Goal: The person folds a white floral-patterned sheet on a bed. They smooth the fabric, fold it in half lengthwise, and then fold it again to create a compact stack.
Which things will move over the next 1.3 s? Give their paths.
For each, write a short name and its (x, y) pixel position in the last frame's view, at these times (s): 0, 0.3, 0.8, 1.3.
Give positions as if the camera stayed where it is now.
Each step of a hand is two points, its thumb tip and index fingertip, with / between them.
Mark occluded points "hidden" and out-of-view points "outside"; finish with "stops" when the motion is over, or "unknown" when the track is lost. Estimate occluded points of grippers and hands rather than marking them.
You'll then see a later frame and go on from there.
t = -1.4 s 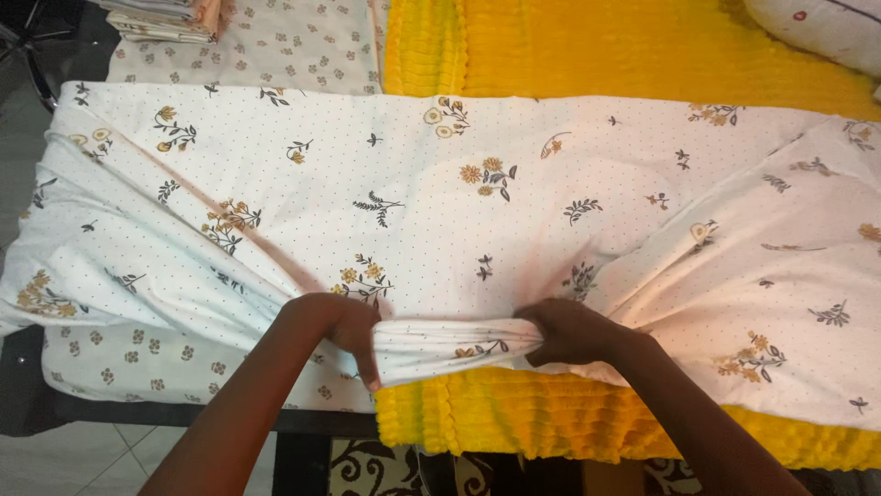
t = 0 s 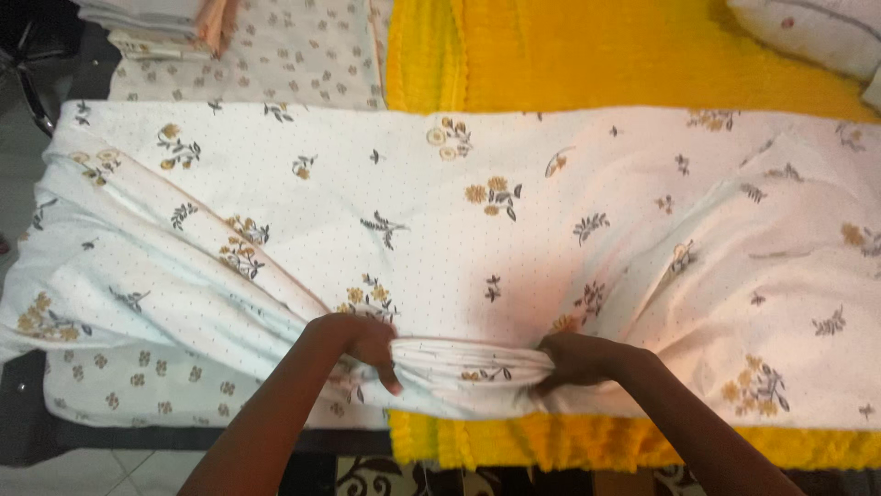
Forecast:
white floral-patterned sheet: (461, 262) (455, 263) (468, 241) (477, 238)
left hand: (397, 387)/(390, 351) (384, 305)/(376, 277) (351, 175)/(357, 164) (372, 145)/(375, 152)
right hand: (534, 396)/(539, 376) (551, 320)/(562, 308) (581, 222)/(591, 204) (614, 172)/(618, 178)

